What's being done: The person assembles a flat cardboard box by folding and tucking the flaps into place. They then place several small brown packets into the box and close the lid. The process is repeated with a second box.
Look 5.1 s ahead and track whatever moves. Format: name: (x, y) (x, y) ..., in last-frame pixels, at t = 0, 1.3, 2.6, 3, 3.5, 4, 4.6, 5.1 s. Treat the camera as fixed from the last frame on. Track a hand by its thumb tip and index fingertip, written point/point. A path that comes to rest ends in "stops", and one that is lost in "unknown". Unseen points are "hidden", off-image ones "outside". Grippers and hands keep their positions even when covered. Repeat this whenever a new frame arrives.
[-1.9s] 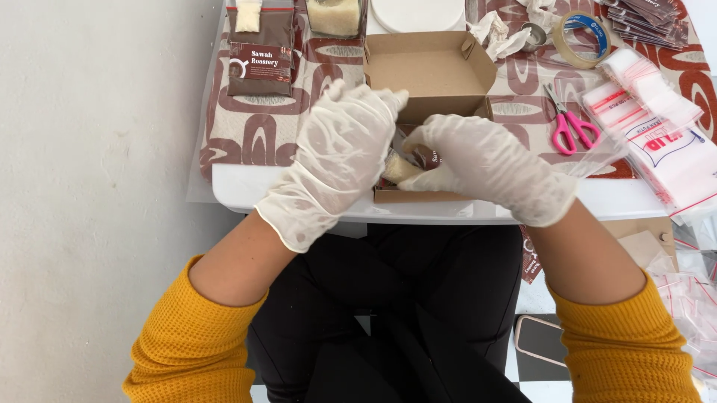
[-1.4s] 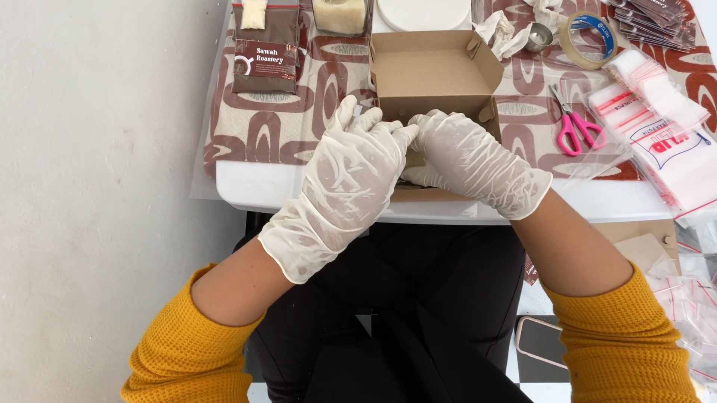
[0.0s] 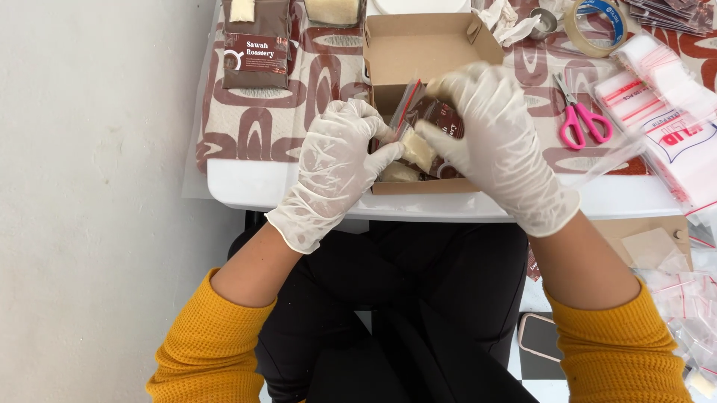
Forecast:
brown coffee packet with creamer sachet: (428, 134) (430, 149) (415, 148) (411, 150) (428, 142) (433, 142) (425, 142) (425, 142)
left hand: (402, 150)/(389, 140) (406, 142)/(401, 138) (398, 155)/(359, 132) (389, 150)/(376, 127) (444, 178)/(409, 152) (436, 191)/(427, 126) (423, 173)/(374, 97) (416, 174)/(379, 102)
right hand: (420, 124)/(431, 92) (400, 117)/(395, 120) (402, 149)/(405, 105) (388, 174)/(374, 147) (442, 158)/(437, 153) (487, 145)/(485, 130) (480, 145)/(484, 100) (452, 179)/(486, 113)

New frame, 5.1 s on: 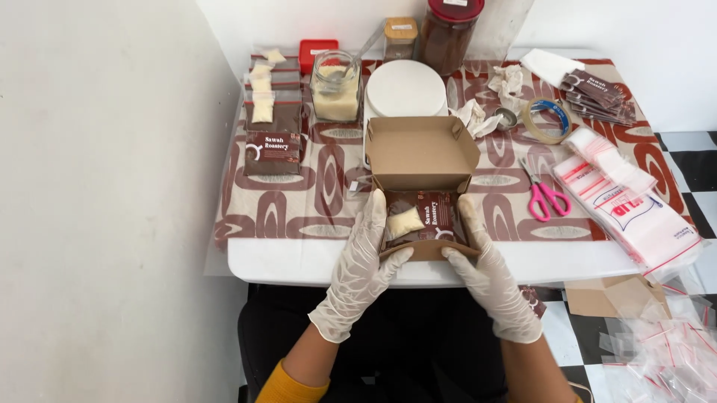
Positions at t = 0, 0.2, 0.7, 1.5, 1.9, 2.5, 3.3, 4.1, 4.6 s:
brown cardboard box with hinged lid: (421, 190) (415, 190) (419, 191) (419, 191) (417, 181) (421, 177) (418, 180) (420, 158) (432, 191)
left hand: (414, 249)/(381, 193) (406, 249)/(364, 189) (347, 239)/(325, 197) (332, 222)/(311, 186) (322, 218)/(301, 189) (323, 212)/(302, 189) (315, 222)/(315, 208) (356, 145)/(355, 136) (376, 180)/(374, 151)
right hand: (445, 250)/(468, 196) (444, 249)/(469, 196) (488, 234)/(501, 194) (469, 134)/(471, 136) (459, 138)/(450, 121) (459, 143)/(458, 113) (466, 147)/(469, 149) (471, 144)/(479, 130) (471, 180)/(466, 167)

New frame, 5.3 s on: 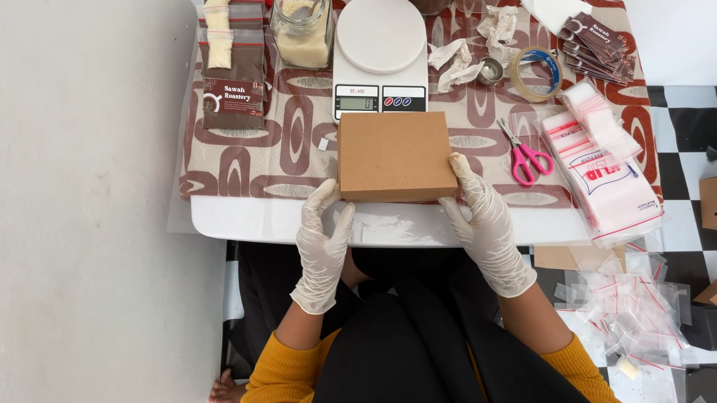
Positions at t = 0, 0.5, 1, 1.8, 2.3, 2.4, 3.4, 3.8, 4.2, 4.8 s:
brown cardboard box with hinged lid: (395, 157) (397, 156) (399, 156) (399, 157) (398, 154) (397, 155) (399, 149) (397, 147) (412, 145) outside
left hand: (350, 210)/(329, 181) (355, 206)/(331, 185) (355, 209)/(338, 183) (360, 206)/(336, 177) (358, 196)/(331, 173) (358, 196)/(320, 172) (367, 193)/(332, 149) (373, 175)/(351, 129) (391, 188)/(348, 136) outside
right hand: (444, 200)/(458, 162) (442, 198)/(452, 160) (446, 198)/(451, 164) (451, 196)/(461, 161) (444, 198)/(456, 170) (442, 200)/(452, 174) (446, 191)/(462, 151) (425, 179)/(446, 128) (440, 188)/(477, 133) outside

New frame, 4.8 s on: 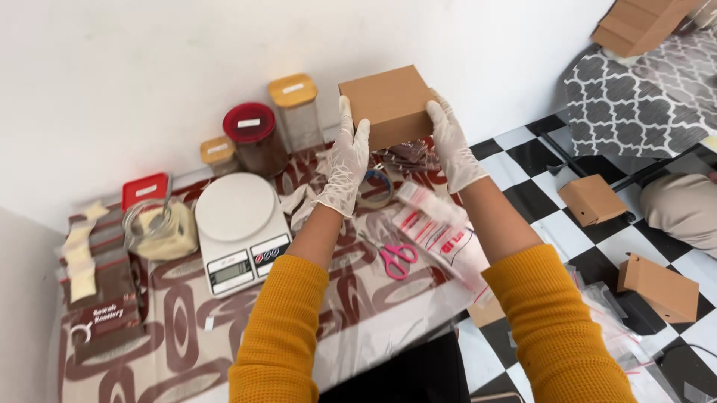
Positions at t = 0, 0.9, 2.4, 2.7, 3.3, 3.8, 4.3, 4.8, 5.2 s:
brown cardboard box with hinged lid: (388, 107) (370, 157) stops
flat die-cut cardboard box blank: (488, 310) (488, 310) (511, 288) (514, 285) (471, 303) (374, 345) (214, 339) (204, 354) (205, 349)
left hand: (367, 119)/(345, 96) (368, 355)/(389, 314) (358, 344)/(342, 309) (356, 341)/(344, 312) (361, 354)/(361, 334) (250, 348)/(288, 316) outside (309, 345)/(293, 314) (300, 350)/(295, 337)
right hand: (424, 102)/(425, 87) (346, 244)/(331, 219) (469, 325)/(482, 312) (491, 314)/(487, 307) unknown

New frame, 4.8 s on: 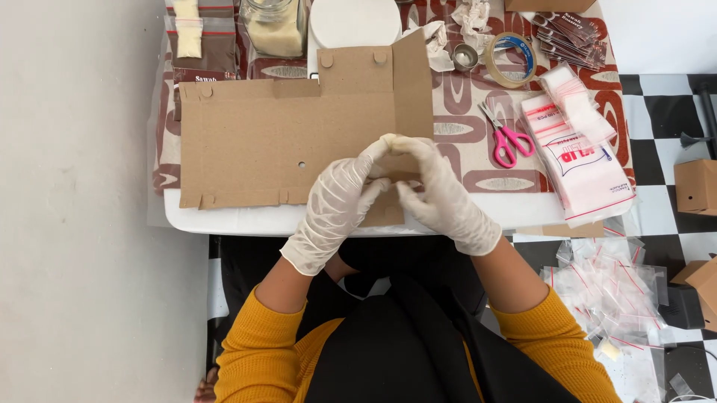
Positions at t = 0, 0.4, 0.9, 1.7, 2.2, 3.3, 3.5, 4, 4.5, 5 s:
flat die-cut cardboard box blank: (308, 140) (306, 138) (297, 139) (299, 144) (299, 144) (302, 146) (303, 145) (300, 146) (293, 150) (299, 142)
left hand: (390, 185)/(390, 147) (385, 184)/(384, 170) (383, 185)/(374, 178) (388, 188)/(391, 188) (386, 183)/(389, 185) (391, 203)/(401, 183) (390, 203)/(393, 185) (382, 209)/(375, 166) (294, 228)/(285, 198) (306, 188)/(299, 183)
right hand: (397, 180)/(395, 142) (388, 234)/(385, 207) (391, 222)/(383, 207) (394, 196)/(388, 194) (387, 207)/(389, 198) (401, 193)/(412, 168) (406, 195)/(403, 180) (404, 198)/(404, 186) (357, 204)/(355, 180) (360, 197)/(357, 192)

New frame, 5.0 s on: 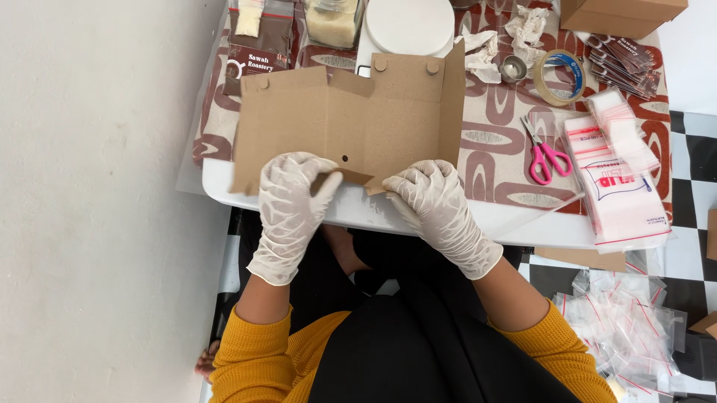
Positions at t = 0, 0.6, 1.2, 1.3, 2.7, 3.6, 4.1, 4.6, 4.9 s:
flat die-cut cardboard box blank: (350, 125) (378, 127) (392, 116) (390, 116) (386, 119) (385, 151) (413, 164) (515, 104) (470, 134)
left hand: (340, 175)/(334, 170) (389, 180)/(381, 178) (392, 171)/(379, 167) (396, 186)/(388, 172) (395, 165)/(388, 165) (378, 201)/(381, 196) (362, 203)/(383, 170) unknown
right hand: (391, 192)/(389, 187) (386, 203)/(382, 194) (396, 196)/(393, 184) (399, 190)/(402, 172) (399, 189)/(406, 180) (508, 82)/(500, 69) (485, 140)/(468, 137) (533, 194)/(532, 176) (481, 200)/(476, 190)

